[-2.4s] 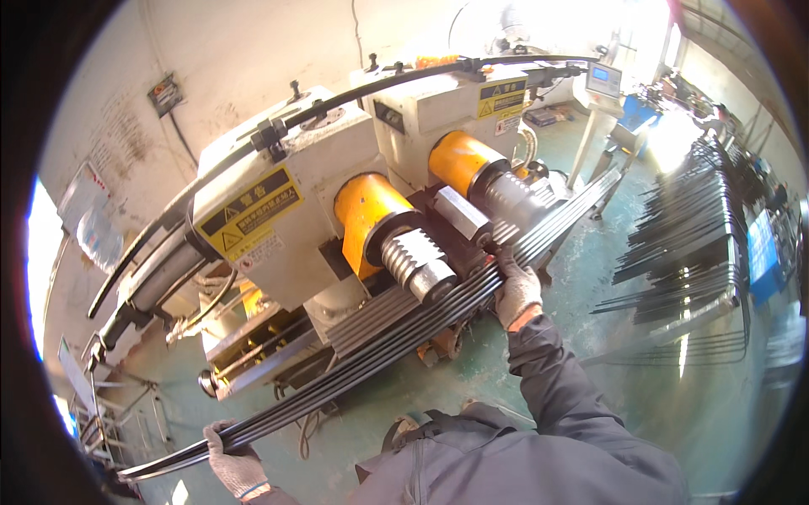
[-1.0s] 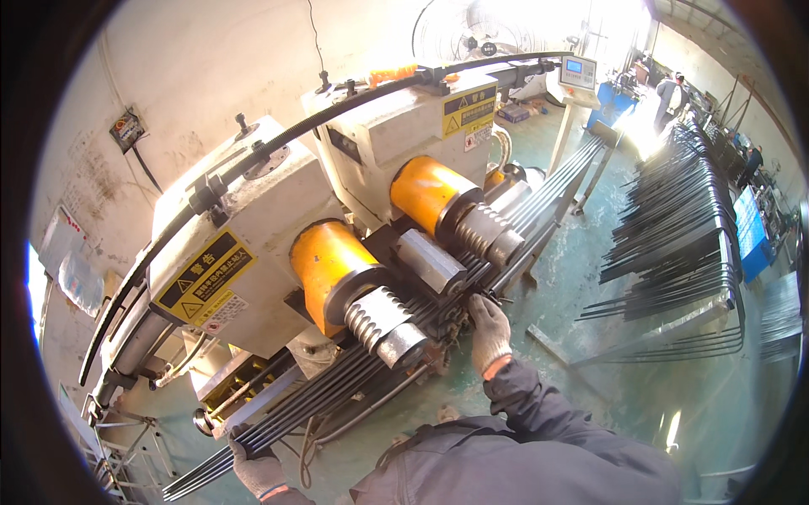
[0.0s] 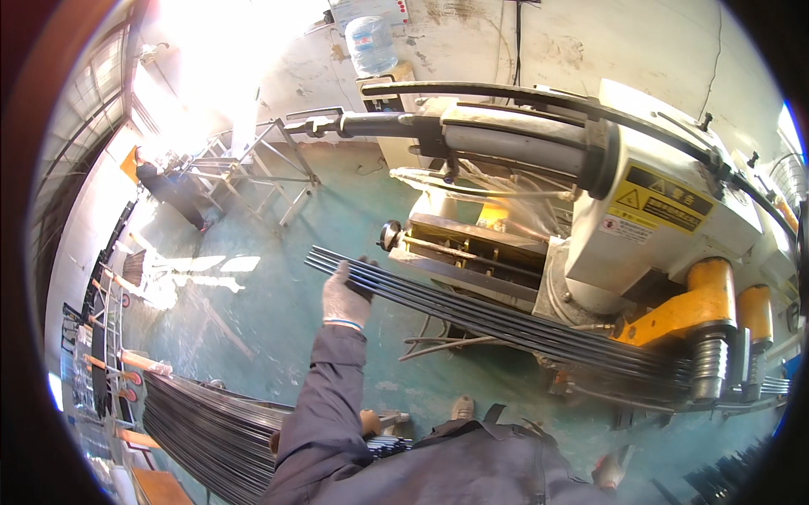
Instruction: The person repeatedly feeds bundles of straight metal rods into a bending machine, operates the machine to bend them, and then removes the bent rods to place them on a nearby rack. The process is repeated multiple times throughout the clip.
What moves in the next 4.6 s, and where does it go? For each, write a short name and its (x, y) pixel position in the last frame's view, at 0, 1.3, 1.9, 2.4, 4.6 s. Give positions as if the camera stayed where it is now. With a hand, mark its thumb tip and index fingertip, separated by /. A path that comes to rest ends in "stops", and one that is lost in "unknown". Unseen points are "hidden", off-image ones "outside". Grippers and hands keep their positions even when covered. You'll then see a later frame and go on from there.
bundle of dark metal rods: (632, 361) (604, 398) (609, 375) (613, 354) (726, 382)
left hand: (343, 263)/(358, 259) (481, 352)/(480, 345) (482, 353)/(494, 353) (486, 335)/(493, 341) (766, 146)/(755, 132)
right hand: (598, 464)/(602, 462) (620, 443)/(616, 448) (596, 474)/(590, 480) (630, 453)/(627, 454) (718, 358)/(723, 342)

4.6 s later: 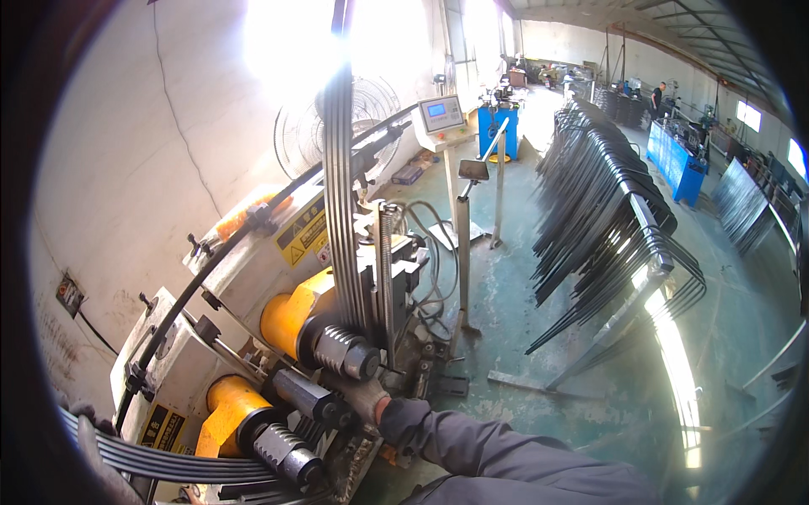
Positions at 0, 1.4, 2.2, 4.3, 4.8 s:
bundle of dark metal rods: (326, 410) (323, 414) (328, 420) (544, 413) (692, 272)
left hand: (85, 407)/(85, 394) (110, 368)/(98, 346) (128, 409)/(123, 387) unknown
right hand: (328, 384)/(317, 370) (322, 383)/(323, 370) (329, 384)/(328, 377) (546, 374)/(544, 378) (687, 277)/(691, 271)

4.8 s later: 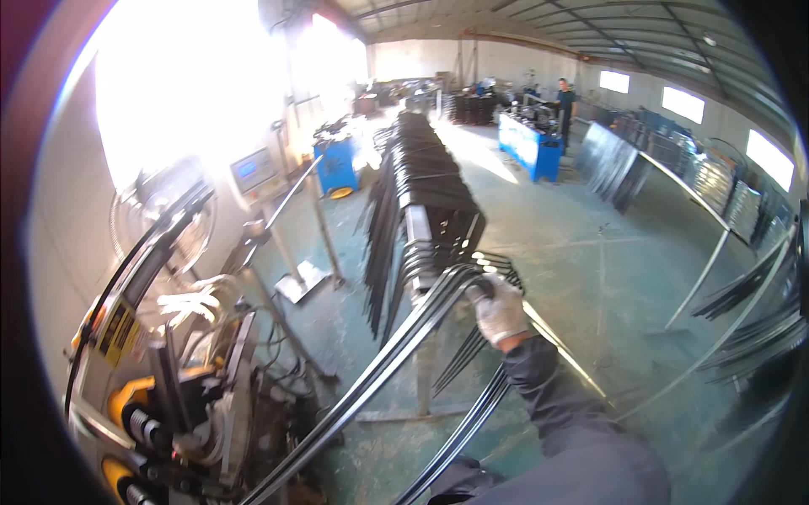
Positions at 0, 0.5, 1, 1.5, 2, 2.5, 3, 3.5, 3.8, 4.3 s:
bundle of dark metal rods: (478, 280) (431, 245) (428, 265) (428, 272) (416, 256) (417, 217) (411, 223) hidden hidden hidden
left hand: outside (411, 357)/(399, 347) (435, 309)/(419, 294) (421, 294)/(415, 277) (416, 286)/(397, 255) (409, 259)/(398, 236) (438, 267)/(428, 250) (384, 409)/(372, 400) outside unknown
right hand: (470, 289)/(476, 279) (443, 252)/(426, 232) (439, 252)/(427, 239) (433, 262)/(425, 253) (434, 249)/(427, 241) (449, 229)/(435, 213) (430, 216)/(419, 200) (434, 215)/(428, 203) (443, 388)/(442, 383) outside

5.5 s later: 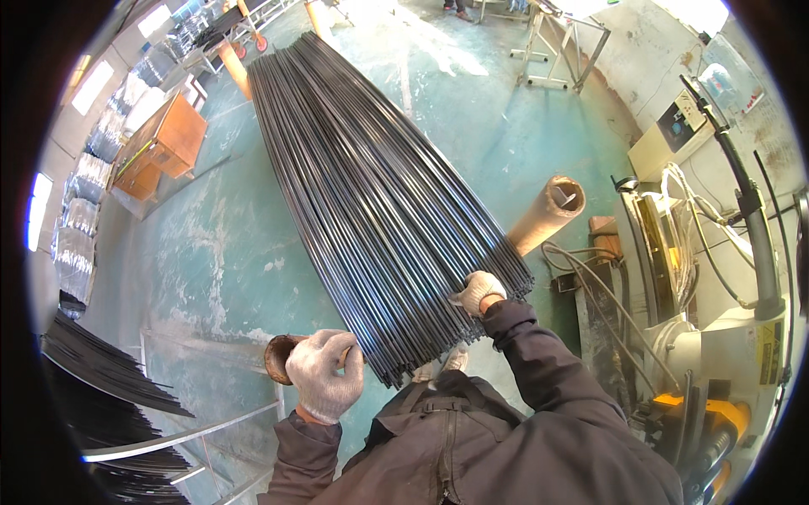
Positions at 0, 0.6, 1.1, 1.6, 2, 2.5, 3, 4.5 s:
bundle of dark metal rods: (386, 208) (431, 283) (495, 388) (655, 452) (677, 464) (675, 462) (672, 466) (685, 412)
left hand: (353, 348)/(352, 343) (411, 298)/(419, 300) (476, 307)/(478, 310) (695, 345)/(696, 329) (726, 277)/(720, 273) (698, 285)/(695, 295) (697, 266)/(696, 276) (695, 277)/(697, 284)
right hand: (454, 297)/(469, 285) (511, 429)/(525, 432) outside outside/(633, 504) outside (669, 487)/(673, 481) (668, 479)/(665, 480) (564, 495)/(556, 492)

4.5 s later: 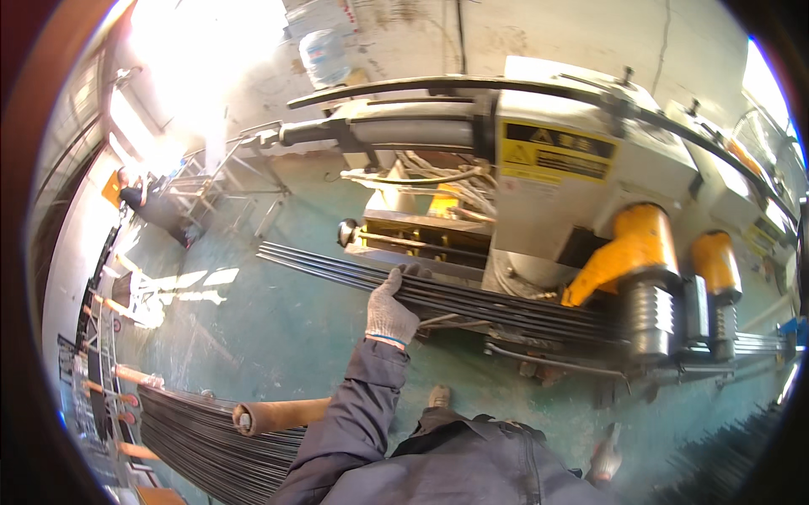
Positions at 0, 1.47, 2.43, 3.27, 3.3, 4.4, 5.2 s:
bundle of dark metal rods: (569, 323) (564, 380) (632, 336) (669, 336) (672, 337) (689, 345) (688, 345)
left hand: (392, 271)/(405, 267) (325, 308)/(339, 300) (430, 307)/(432, 288) (495, 179)/(481, 144) (501, 174)/(487, 139) (736, 172)/(722, 149) (774, 159)/(751, 111)
right hand: (612, 437)/(604, 443) (585, 417)/(587, 412) (627, 397)/(626, 392) (678, 317)/(667, 311) (679, 315)/(668, 310) (695, 309)/(689, 298) (685, 303)/(678, 295)

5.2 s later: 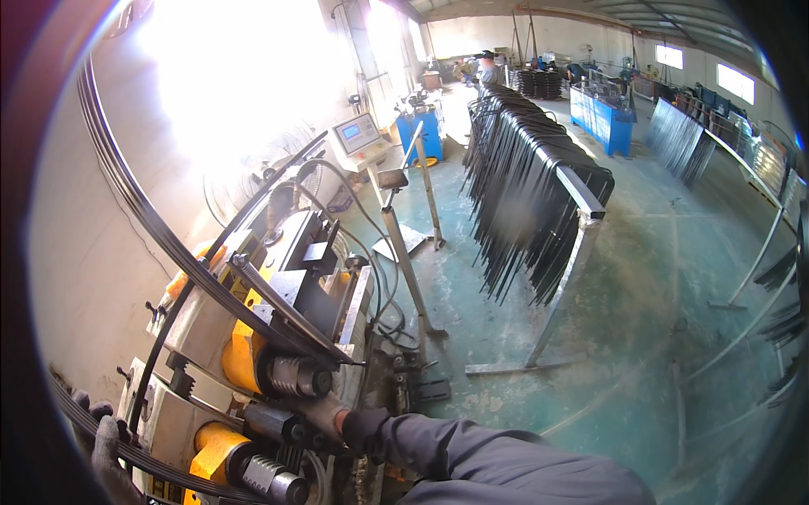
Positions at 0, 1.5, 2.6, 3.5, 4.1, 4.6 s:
bundle of dark metal rods: (297, 436) (309, 433) (501, 384) (557, 172) hidden hidden
left hand: (103, 417)/(91, 398) (122, 464)/(108, 438) unknown
right hand: (283, 403)/(284, 399) (303, 411)/(301, 404) (487, 358)/(489, 361) (561, 164)/(551, 154) (567, 231)/(559, 223) (531, 450)/(521, 445)

